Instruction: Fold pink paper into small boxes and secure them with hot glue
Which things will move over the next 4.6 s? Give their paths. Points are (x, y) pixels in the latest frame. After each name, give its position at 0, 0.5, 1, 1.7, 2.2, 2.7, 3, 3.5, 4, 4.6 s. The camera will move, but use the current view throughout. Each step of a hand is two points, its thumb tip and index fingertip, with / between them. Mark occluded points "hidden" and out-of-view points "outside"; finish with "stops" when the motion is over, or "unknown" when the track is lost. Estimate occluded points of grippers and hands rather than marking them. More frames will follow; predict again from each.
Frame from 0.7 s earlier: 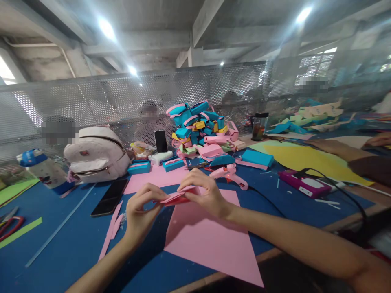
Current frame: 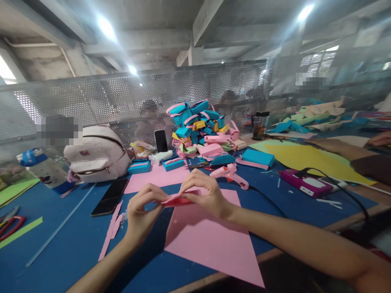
left hand: (168, 199)/(170, 202) (168, 199)/(169, 202) (169, 200)/(170, 203) (170, 202)/(171, 206) (171, 201)/(171, 205) (174, 202)/(174, 206) (175, 202)/(174, 206) stops
right hand: (179, 195)/(181, 195) (180, 195)/(181, 196) (179, 198)/(180, 198) (176, 203)/(178, 200) (176, 204)/(178, 200) (178, 205)/(178, 202) (177, 206)/(176, 204) stops

